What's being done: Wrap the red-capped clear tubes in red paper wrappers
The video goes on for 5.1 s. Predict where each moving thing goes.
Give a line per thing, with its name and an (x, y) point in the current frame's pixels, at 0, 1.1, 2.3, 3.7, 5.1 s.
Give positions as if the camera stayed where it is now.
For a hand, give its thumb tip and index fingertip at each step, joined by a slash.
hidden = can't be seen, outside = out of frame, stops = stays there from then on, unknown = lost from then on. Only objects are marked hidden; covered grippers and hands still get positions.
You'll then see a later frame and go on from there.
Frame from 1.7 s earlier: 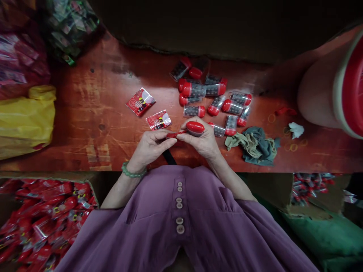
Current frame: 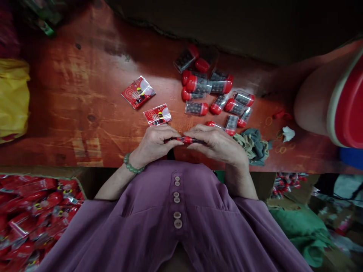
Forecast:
red-capped clear tube: (193, 141) (189, 138) (180, 127) hidden hidden
red printed wrapper: (178, 140) (170, 138) (156, 117) hidden hidden
red printed wrapper: (158, 115) (158, 115) (158, 115) (158, 115) (165, 114)
left hand: (184, 142)/(184, 140) (183, 137)/(178, 139) (177, 121)/(175, 116) (50, 188)/(6, 172) (164, 121)/(163, 123)
right hand: (187, 146)/(180, 140) (192, 141)/(189, 130) (182, 136)/(183, 125) (170, 122)/(163, 117) (208, 139)/(211, 125)

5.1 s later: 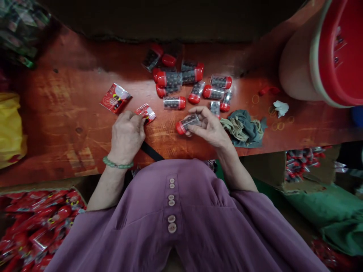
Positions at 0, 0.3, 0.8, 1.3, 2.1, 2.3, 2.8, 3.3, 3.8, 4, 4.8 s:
red-capped clear tube: (189, 124) (189, 128) (185, 128) (181, 130) (180, 133) (180, 135) (181, 141) (183, 142) (183, 142) (181, 140) (173, 129)
red printed wrapper: (145, 113) (144, 114) (162, 131) (162, 137) (161, 141) (161, 140) (164, 145) (166, 147) (166, 148) (166, 146) (153, 129)
left hand: (145, 120)/(146, 122) (147, 120)/(146, 123) (166, 134)/(166, 134) (168, 139)/(166, 138) (168, 143)/(167, 141) (168, 143)/(167, 141) (171, 144)/(171, 143) (173, 143)/(174, 144) (173, 143)/(175, 143) (174, 142)/(176, 145) (163, 130)/(166, 131)
right hand: (187, 128)/(188, 114) (186, 135)/(184, 119) (183, 133)/(182, 118) (177, 138)/(178, 122) (178, 138)/(172, 127) (178, 140)/(169, 129) (180, 144)/(165, 135) (183, 146)/(168, 139) (183, 146)/(167, 140) (180, 144)/(168, 140) (171, 131)/(165, 124)

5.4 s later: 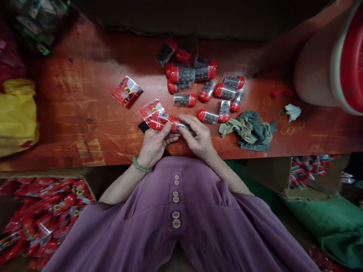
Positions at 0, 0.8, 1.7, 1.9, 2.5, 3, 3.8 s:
red-capped clear tube: (181, 125) (177, 115) (180, 115) (177, 118) (181, 122) (179, 126) (180, 125)
red printed wrapper: (163, 122) (156, 107) (161, 101) (160, 102) (159, 104) (153, 115) (160, 115)
left hand: (173, 121)/(175, 125) (169, 112)/(169, 114) (170, 109)/(168, 112) (174, 113)/(171, 111) (171, 116)/(168, 115) (171, 122)/(165, 124) (175, 123)/(174, 118)
right hand: (180, 129)/(175, 118) (173, 120)/(172, 104) (173, 118)/(172, 103) (171, 122)/(170, 105) (175, 127)/(172, 117) (176, 131)/(171, 124) (179, 129)/(176, 130)

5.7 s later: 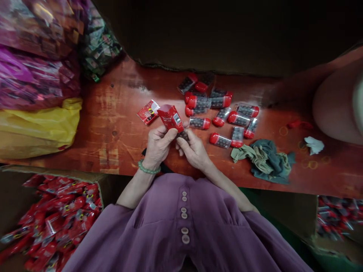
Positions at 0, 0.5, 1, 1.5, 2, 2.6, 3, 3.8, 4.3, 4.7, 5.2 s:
red-capped clear tube: (181, 132) (178, 132) (179, 127) (182, 125) (182, 127) (165, 119) (173, 123) (173, 125) (128, 133) hidden hidden
red printed wrapper: (171, 119) (167, 121) (172, 115) (175, 119) (178, 125) (161, 116) (171, 121) (173, 127) (130, 136) hidden hidden
left hand: (178, 129)/(181, 128) (178, 127)/(179, 125) (175, 122)/(179, 123) (181, 122)/(182, 123) (183, 126)/(185, 127) (162, 110)/(166, 112) (178, 118)/(182, 122) (179, 126)/(181, 123) (135, 133)/(139, 127) unknown
right hand: (177, 138)/(178, 140) (173, 138)/(173, 136) (176, 132)/(178, 136) (178, 131)/(178, 134) (176, 137)/(178, 132) (176, 140)/(175, 139) (176, 129)/(177, 130) (175, 136)/(176, 132) (177, 135)/(174, 129) (172, 143)/(171, 132) (176, 137)/(171, 137)

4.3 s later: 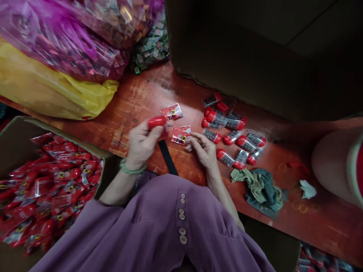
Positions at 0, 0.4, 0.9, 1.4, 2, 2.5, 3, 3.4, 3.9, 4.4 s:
red-capped clear tube: (212, 136) (212, 136) (212, 136) (208, 133) (209, 144) (216, 142) (215, 147) (210, 153) (209, 153) (201, 152)
red printed wrapper: (181, 134) (181, 134) (187, 131) (185, 133) (186, 132) (186, 131) (193, 147) (191, 149) (192, 152) (188, 152)
right hand: (192, 139)/(189, 133) (183, 146)/(184, 136) (187, 142)/(182, 140) (208, 137)/(206, 129) (211, 143)/(211, 134) (217, 144)/(221, 139) (217, 151)/(220, 143) (212, 156)/(212, 149) (212, 155)/(205, 151) (203, 153)/(197, 152)

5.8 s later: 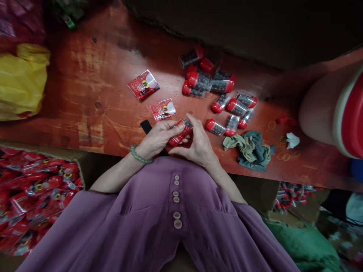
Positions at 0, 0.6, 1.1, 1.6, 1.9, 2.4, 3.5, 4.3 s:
red-capped clear tube: (216, 128) (216, 128) (216, 128) (216, 128) (216, 128) (217, 125) (194, 141) (193, 133)
red printed wrapper: (163, 110) (163, 110) (163, 110) (161, 110) (168, 106) (169, 111) (179, 132) (184, 130)
right hand: (168, 151)/(184, 113) (173, 145)/(185, 117) (169, 121)/(168, 103) (168, 114)/(164, 113) (165, 114)/(165, 113) (206, 127)/(208, 117) (190, 137)/(183, 127) (188, 121)/(183, 124)

